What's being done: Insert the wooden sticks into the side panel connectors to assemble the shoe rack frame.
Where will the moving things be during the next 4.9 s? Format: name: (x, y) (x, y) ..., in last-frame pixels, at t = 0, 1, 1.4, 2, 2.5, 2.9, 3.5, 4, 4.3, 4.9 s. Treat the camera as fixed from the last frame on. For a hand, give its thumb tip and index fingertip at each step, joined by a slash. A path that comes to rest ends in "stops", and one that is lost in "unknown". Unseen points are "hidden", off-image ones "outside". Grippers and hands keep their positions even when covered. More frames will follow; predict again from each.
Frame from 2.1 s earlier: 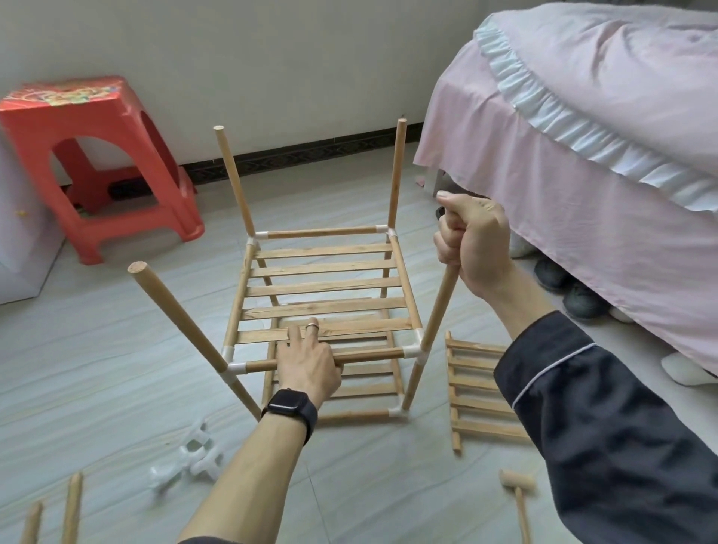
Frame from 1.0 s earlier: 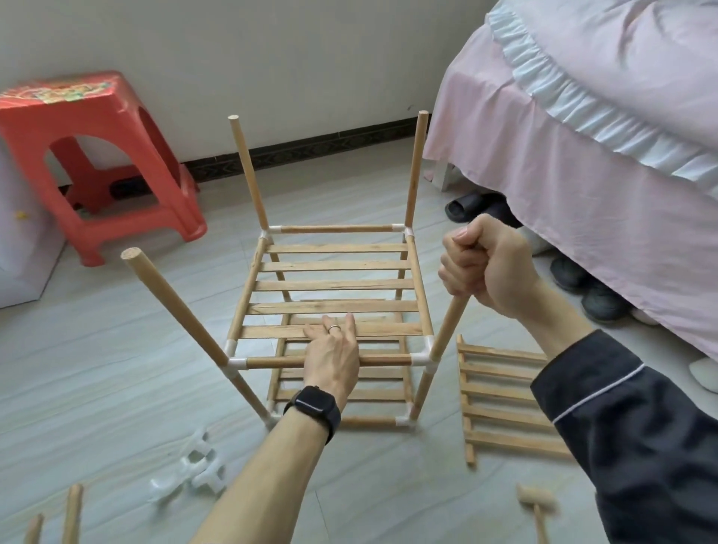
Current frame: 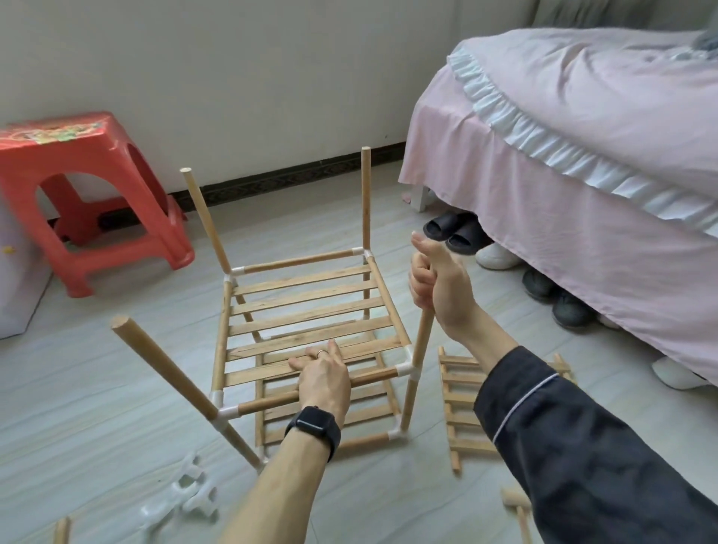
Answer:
white plastic corner connector: (155, 516) (155, 516) (155, 516) (155, 516) (155, 516) (155, 516) (155, 516) (120, 503) (28, 404) outside
white plastic corner connector: (202, 504) (202, 504) (202, 504) (202, 504) (202, 504) (202, 504) (202, 504) (175, 511) (66, 497) (243, 96)
left hand: (321, 368)/(329, 332) (330, 364)/(331, 331) (326, 366)/(329, 332) (323, 406)/(325, 358) (157, 450)/(164, 435) outside outside/(136, 501) (118, 503)/(115, 516) (1, 420)/(18, 414) outside
right hand: (409, 236)/(437, 277) (398, 309)/(415, 335) (398, 322)/(408, 351) (398, 344)/(420, 342) (257, 425)/(277, 417) (138, 543)/(161, 533) (199, 518)/(200, 484) (171, 514)/(179, 495) (34, 533)/(53, 496) (205, 72)/(199, 48)

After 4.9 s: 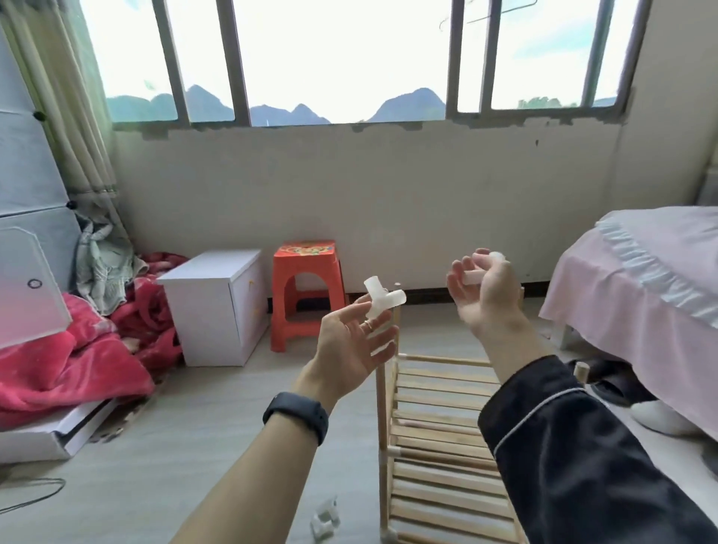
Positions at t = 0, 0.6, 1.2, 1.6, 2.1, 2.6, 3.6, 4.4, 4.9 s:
white plastic corner connector: (383, 297) (381, 321) (381, 338) (386, 341) (379, 347) (385, 347) (387, 351) (388, 351) (382, 347)
white plastic corner connector: (485, 269) (417, 329) (406, 336) (406, 358) (407, 360) (413, 367) (413, 378) (584, 352) (586, 352)
left hand: (373, 309)/(389, 297) (382, 321)/(392, 326) (384, 333)/(380, 321) (379, 327)/(382, 338) (374, 326)/(378, 337) (381, 339)/(390, 343) (378, 342)/(399, 360) (424, 368)/(409, 338) (417, 363)/(400, 336)
right hand: (472, 260)/(472, 252) (393, 318)/(396, 325) (388, 328)/(387, 338) (385, 329)/(378, 342) (379, 333)/(379, 343) (391, 333)/(387, 355) (393, 342)/(387, 367) (559, 352)/(584, 331) (561, 346)/(581, 328)

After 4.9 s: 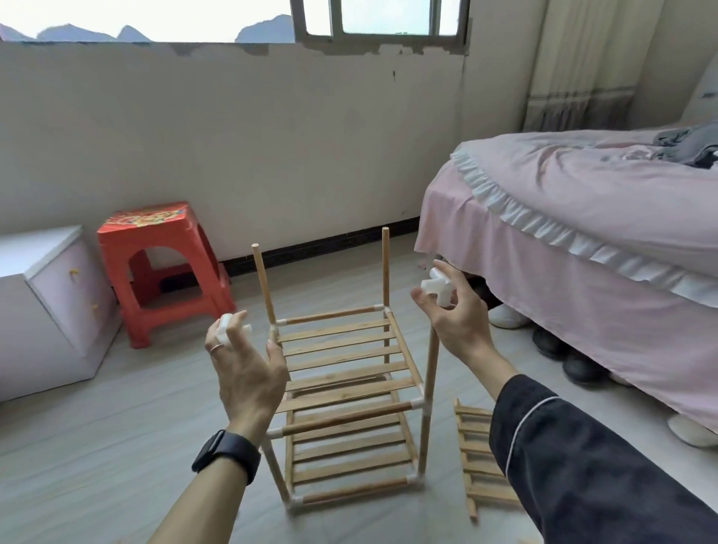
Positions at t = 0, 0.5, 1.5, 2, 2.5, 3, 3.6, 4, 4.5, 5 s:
wooden slatted shoe rack frame: (346, 381) (346, 381) (346, 381) (346, 381) (346, 381) (346, 381) (346, 381) (346, 381) (354, 365) (382, 380)
wooden post stick: (432, 353) (432, 353) (432, 353) (432, 353) (432, 353) (432, 353) (432, 353) (432, 353) (359, 363) (310, 384)
white plastic corner connector: (230, 330) (231, 328) (233, 327) (233, 327) (236, 330) (240, 330) (237, 329) (238, 325) (246, 262) (270, 247)
white plastic corner connector: (439, 287) (444, 275) (432, 284) (429, 286) (428, 291) (426, 291) (428, 295) (425, 292) (356, 306) (299, 316)
left hand: (275, 338)/(247, 313) (271, 346)/(247, 314) (268, 351)/(247, 315) (269, 353)/(251, 316) (222, 318)/(241, 329) (226, 317)/(248, 328) (220, 317)/(240, 318) (223, 313)/(239, 316) (253, 296)/(259, 305) (307, 308)/(321, 333)
right hand: (416, 287)/(434, 264) (446, 262)/(438, 274) (436, 267)/(430, 293) (437, 271)/(419, 295) (431, 280)/(429, 305) (431, 281)/(424, 300) (432, 283)/(433, 308) (438, 284)/(421, 306) (363, 302)/(344, 338) (440, 280)/(470, 273)

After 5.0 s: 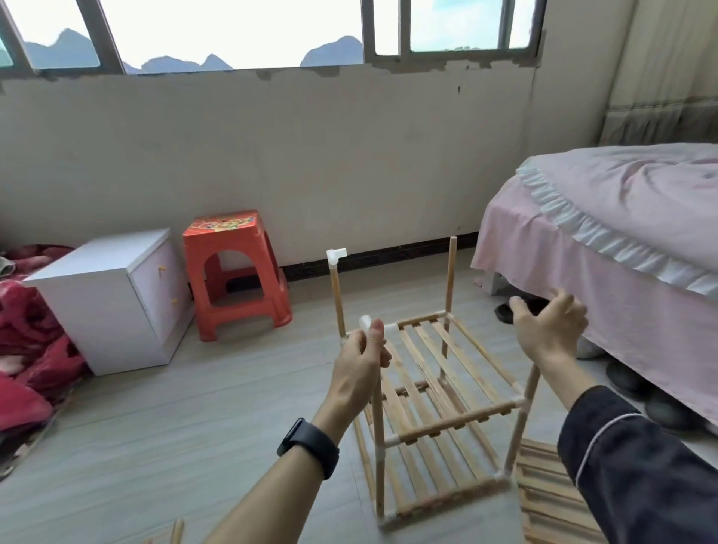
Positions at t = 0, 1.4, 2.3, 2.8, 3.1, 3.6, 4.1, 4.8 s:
wooden slatted shoe rack frame: (438, 398) (405, 397) (405, 397) (405, 397) (405, 397) (405, 397) (388, 407) (369, 409)
wooden post stick: (375, 393) (309, 383) stops
white plastic corner connector: (335, 257) (331, 251) (331, 251) (331, 251) (331, 251) (331, 251) (343, 248) (346, 244)
white plastic corner connector: (368, 325) (312, 325) (312, 325) (312, 325) (312, 325) (312, 325) (280, 312) (250, 296)
white plastic corner connector: hidden (266, 495) (245, 456) (312, 327) (498, 290) (552, 326) (513, 330) (401, 344)
white plastic corner connector: (272, 522) (272, 522) (218, 464) (235, 330) (365, 339) (512, 384) (459, 412) (386, 433)
left hand: (377, 318)/(387, 343) (249, 504)/(239, 491) (222, 465)/(217, 465) (213, 316)/(234, 331) (359, 317)/(355, 326) (520, 356)/(491, 336) (481, 390)/(479, 388) (405, 402)/(407, 403)
right hand: (511, 300)/(544, 295) (294, 501)/(296, 489) (244, 460)/(244, 454) (304, 334)/(293, 308) (485, 295)/(495, 266) (539, 337)/(547, 314) (502, 335)/(510, 311) (411, 336)/(390, 324)

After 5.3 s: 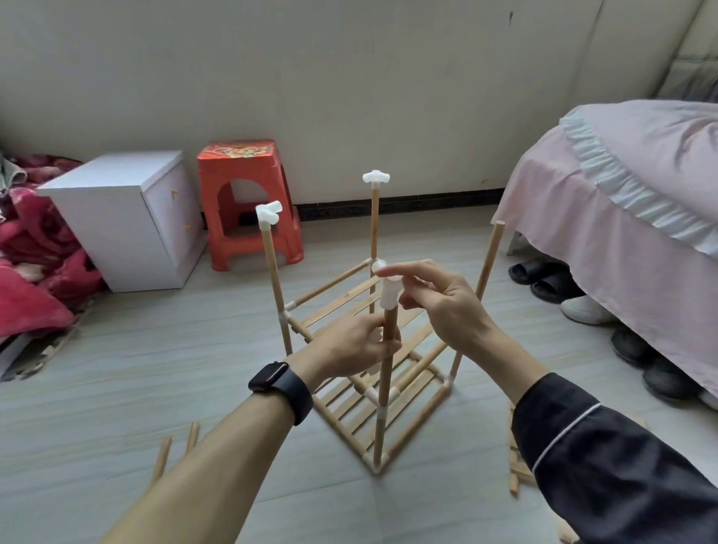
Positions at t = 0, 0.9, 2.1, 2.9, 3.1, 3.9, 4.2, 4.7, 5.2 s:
white plastic corner connector: (376, 178) (386, 178) (415, 184) stops
white plastic corner connector: (268, 213) (262, 194) (277, 191) stops
white plastic corner connector: (388, 285) (294, 275) (261, 275) stops
white plastic corner connector: hidden hidden (385, 336) (475, 277) (513, 274) (475, 255) (479, 256) (479, 260) (472, 262)
left hand: (401, 340)/(400, 339) (310, 330)/(307, 331) (370, 298)/(389, 321) (468, 283)/(466, 281) (481, 276)/(461, 258) (454, 248)/(451, 236) (465, 250)/(463, 241) (468, 253)/(456, 262) (459, 252)/(464, 242)
right hand: (407, 275)/(380, 271) (308, 271)/(298, 266) (394, 333)/(390, 330) (488, 282)/(483, 276) (527, 279)/(523, 272) (494, 248)/(487, 240) (501, 247)/(492, 238) (484, 268)/(486, 255) (469, 274)/(473, 263)

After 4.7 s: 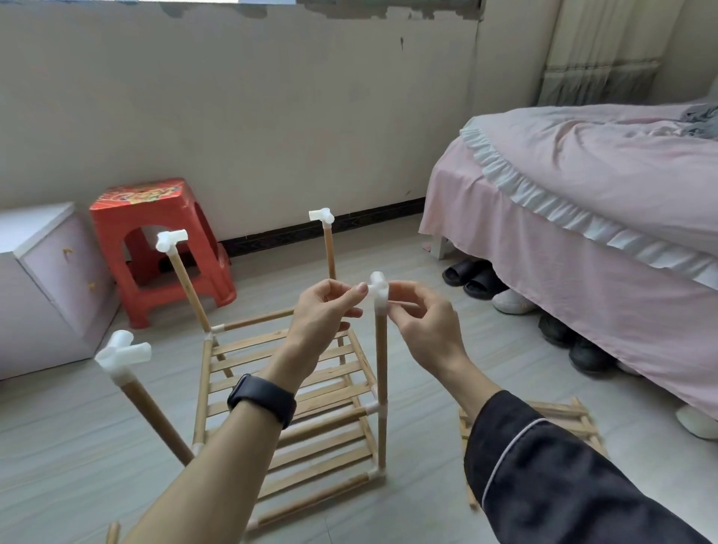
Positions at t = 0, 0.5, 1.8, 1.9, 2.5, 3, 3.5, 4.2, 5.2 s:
white plastic corner connector: (121, 356) (121, 356) (121, 356) (121, 356) (121, 356) (121, 356) (121, 356) (121, 356) (137, 351)
wooden stick: (113, 533) (113, 533) (113, 533) (113, 533) (113, 533) (113, 533) outside (150, 272) (296, 319)
left hand: (366, 285)/(359, 295) (357, 286)/(362, 274) (358, 288)/(386, 280) (360, 289)/(386, 278) (205, 491)/(211, 492) outside outside (71, 346)/(84, 321) (138, 333)/(149, 342)
right hand: (386, 297)/(388, 283) (372, 306)/(377, 292) (374, 308)/(379, 307) (374, 307)/(381, 307) (276, 471)/(281, 470) outside outside (145, 374)/(141, 336) (251, 325)/(278, 328)

